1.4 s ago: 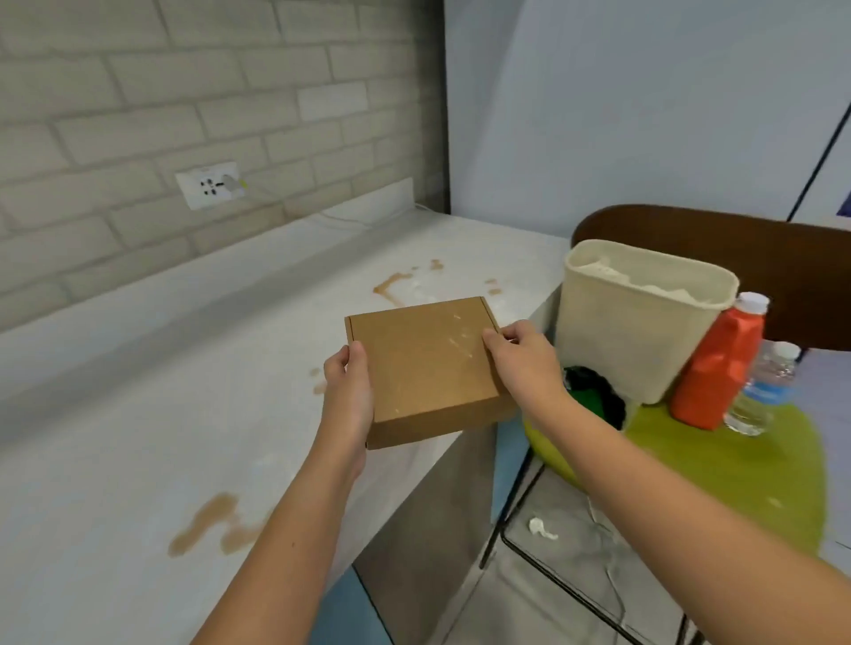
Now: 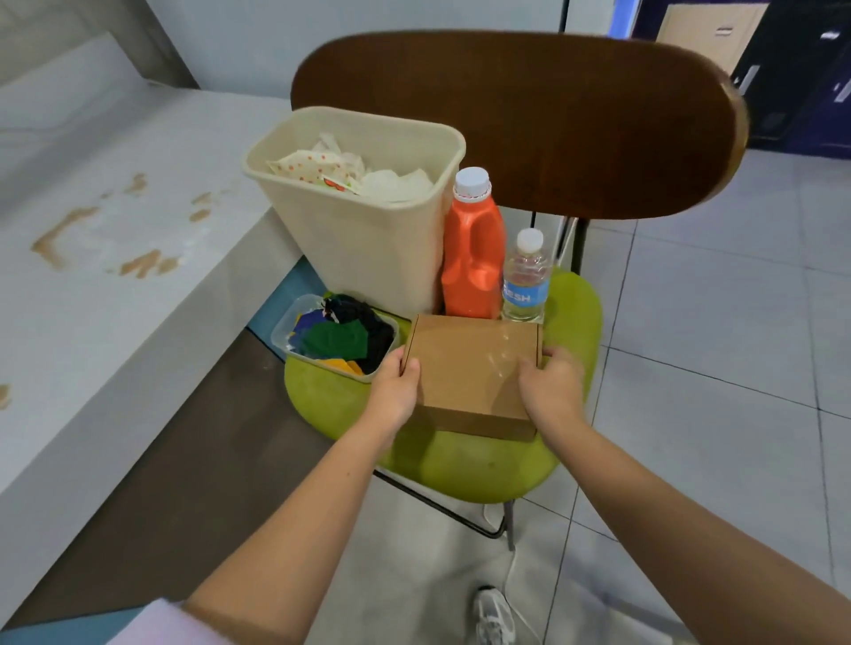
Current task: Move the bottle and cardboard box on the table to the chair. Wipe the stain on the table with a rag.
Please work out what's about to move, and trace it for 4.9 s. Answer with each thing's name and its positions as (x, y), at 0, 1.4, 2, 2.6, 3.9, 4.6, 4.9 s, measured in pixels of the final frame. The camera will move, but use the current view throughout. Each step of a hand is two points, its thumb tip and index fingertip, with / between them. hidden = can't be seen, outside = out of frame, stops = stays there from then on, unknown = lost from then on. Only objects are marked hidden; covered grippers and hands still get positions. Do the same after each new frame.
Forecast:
brown cardboard box: (472, 372) (403, 356) hidden hidden hidden hidden hidden
multicolored patchwork rag: (342, 338) (297, 310) (173, 164) (232, 223) (209, 233) (156, 269) (216, 230)
left hand: (415, 357)/(419, 345) (278, 283)/(277, 288) (85, 285)/(61, 278) (86, 283)/(79, 279) (66, 297)/(51, 285) (60, 303)/(41, 292) (54, 302)/(37, 289)
right hand: (524, 357)/(538, 350) (283, 335)/(308, 293) (172, 176)/(181, 139) (179, 209)/(210, 184) (153, 229)/(156, 203) (91, 272)/(99, 239) (157, 224)/(175, 194)

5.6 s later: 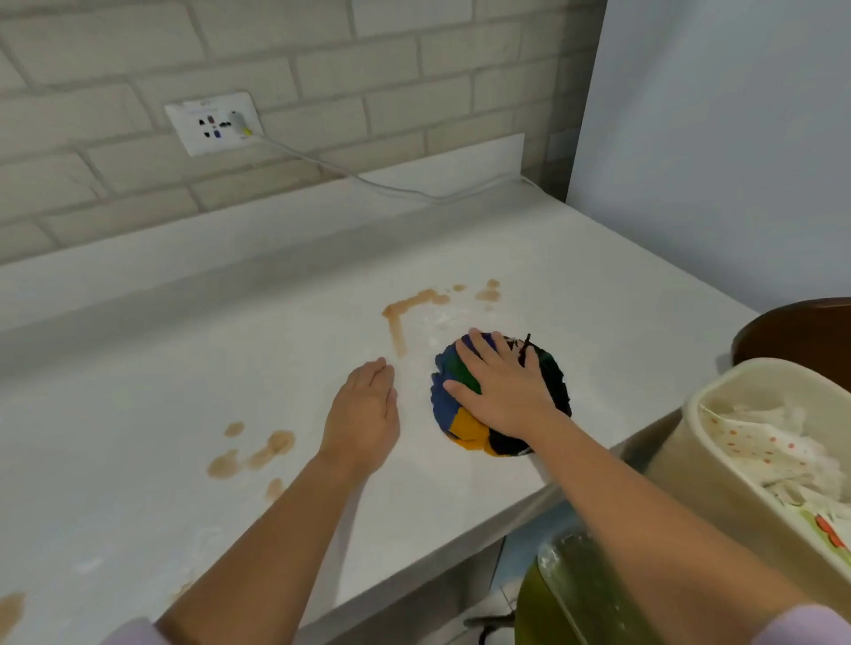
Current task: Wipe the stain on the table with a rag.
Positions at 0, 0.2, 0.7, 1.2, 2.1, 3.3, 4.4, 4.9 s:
multicolored patchwork rag: (500, 394) (540, 363) (516, 335) (498, 303) (460, 299) (452, 324) (505, 342) (452, 375)
left hand: (389, 384)/(387, 363) (385, 363)/(381, 340) (362, 319)/(358, 293) (359, 308)/(358, 284) (358, 309)/(359, 287) (328, 322)/(330, 296) (326, 328)/(329, 304) (266, 340)/(276, 326)
right hand: (449, 378)/(460, 335) (494, 338)/(513, 308) (474, 305)/(508, 284) (457, 281)/(482, 261) (416, 284)/(433, 262) (407, 314)/(409, 286) (468, 312)/(495, 294) (409, 345)/(436, 320)

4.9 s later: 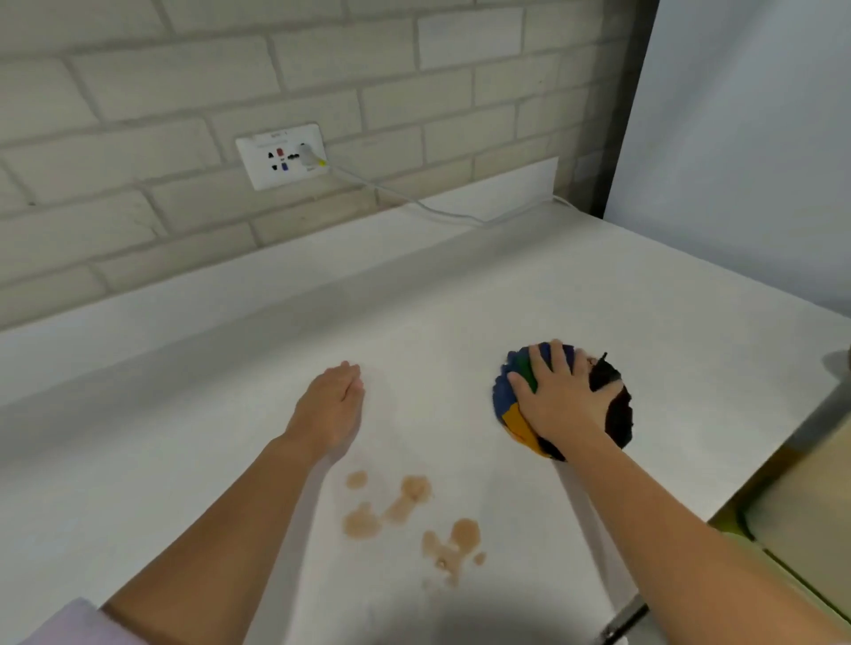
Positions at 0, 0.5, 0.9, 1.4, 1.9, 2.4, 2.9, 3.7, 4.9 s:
multicolored patchwork rag: (562, 400) (452, 444) (452, 466) (442, 505) (454, 534) (439, 603) outside outside outside
left hand: (356, 379)/(358, 363) (297, 446)/(300, 411) (291, 475)/(298, 444) (382, 477)/(387, 444) (509, 527)/(472, 468) (496, 591)/(475, 520) (422, 638)/(408, 557) outside outside
right hand: (514, 372)/(530, 344) (397, 425)/(408, 384) (400, 445)/(404, 404) (387, 464)/(382, 432) (561, 484)/(540, 444) (544, 496)/(531, 478) (539, 493)/(521, 463) (368, 641)/(357, 578) outside

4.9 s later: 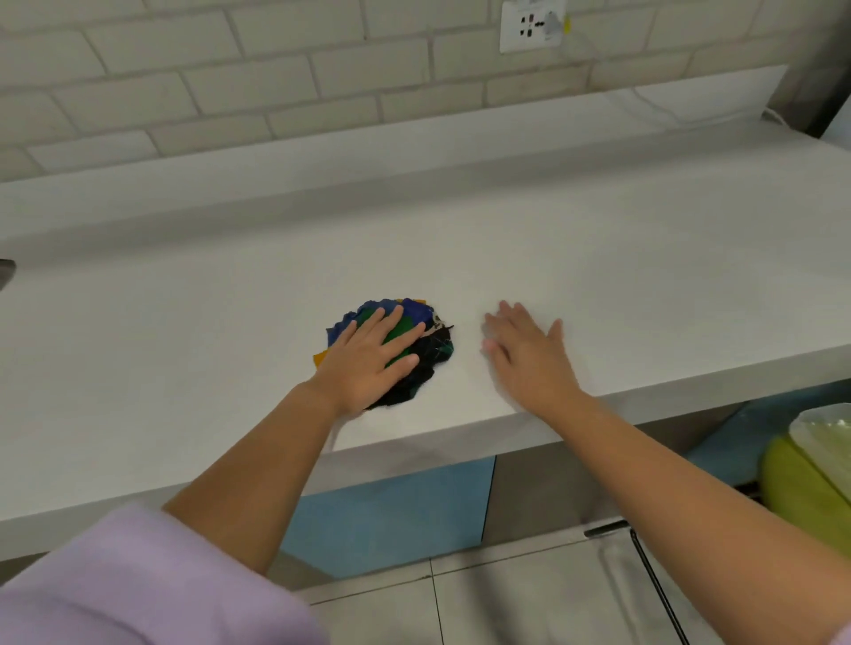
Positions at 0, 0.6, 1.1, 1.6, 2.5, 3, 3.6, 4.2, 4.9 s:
multicolored patchwork rag: (387, 350) (370, 342) (391, 302) (365, 313) (462, 356) (315, 335) (434, 359) (560, 330) (678, 291)
left hand: (418, 355)/(425, 323) (404, 364)/(404, 319) (424, 300)/(422, 269) (414, 319)/(406, 286) (507, 368)/(508, 328) (359, 327)/(344, 298) (480, 371)/(476, 329) (614, 331)/(609, 290) (613, 260)/(603, 253)
right hand: (491, 340)/(486, 315) (482, 348)/(479, 325) (493, 345)/(482, 327) (538, 329)/(527, 311) (566, 335)/(552, 330) (514, 353)/(491, 336) (529, 359)/(507, 349) (609, 306)/(595, 287) (649, 304)/(635, 280)

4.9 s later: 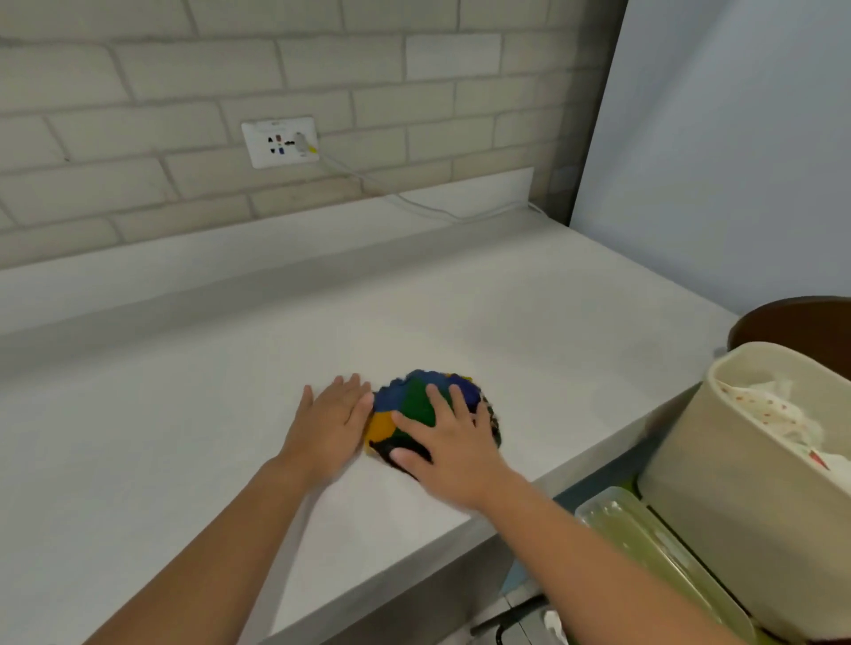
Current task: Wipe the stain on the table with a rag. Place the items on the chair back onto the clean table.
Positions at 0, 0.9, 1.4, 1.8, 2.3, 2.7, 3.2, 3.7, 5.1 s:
multicolored patchwork rag: (432, 419) (567, 452) (660, 569) (703, 611) stops
orange jug with white cap: hidden outside outside outside outside outside outside outside (252, 277)
left hand: (366, 394)/(368, 377) (514, 398)/(521, 383) (643, 497)/(675, 469) (833, 635)/outside outside outside outside outside (257, 275)/(223, 234)
right hand: (389, 453)/(392, 411) (578, 478)/(573, 460) (692, 599)/(694, 543) outside outside outside outside unknown

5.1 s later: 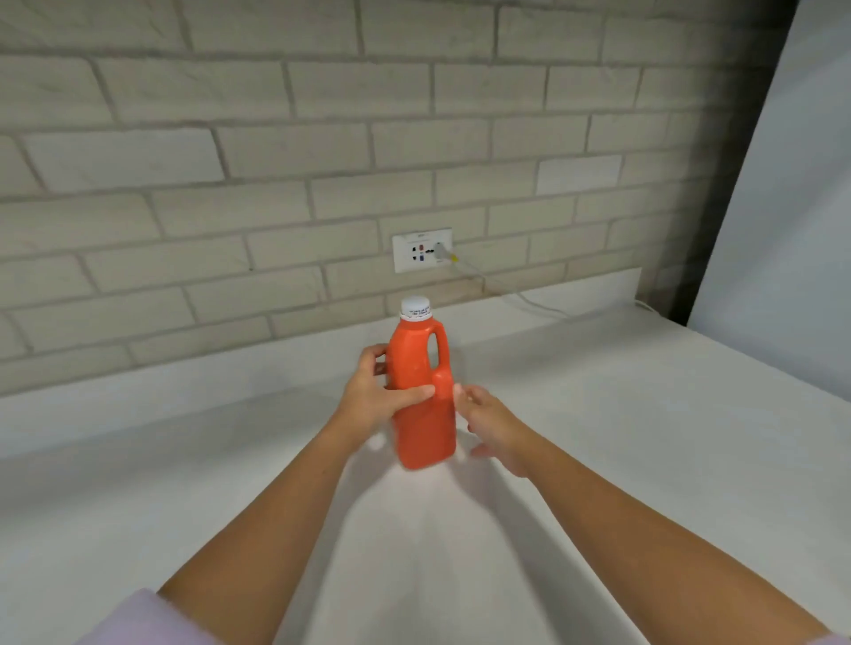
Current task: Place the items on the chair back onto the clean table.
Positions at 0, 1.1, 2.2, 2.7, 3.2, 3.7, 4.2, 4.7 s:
orange jug with white cap: (422, 388) (381, 321) (387, 330) (387, 330) hidden hidden hidden hidden
left hand: (434, 389)/(397, 344) (374, 334)/(355, 322) (434, 395)/(426, 384) (766, 534)/(741, 501) outside outside outside unknown
right hand: (453, 381)/(447, 385) (395, 323)/(402, 328) (462, 414)/(472, 389) (804, 567)/(802, 511) outside outside outside unknown

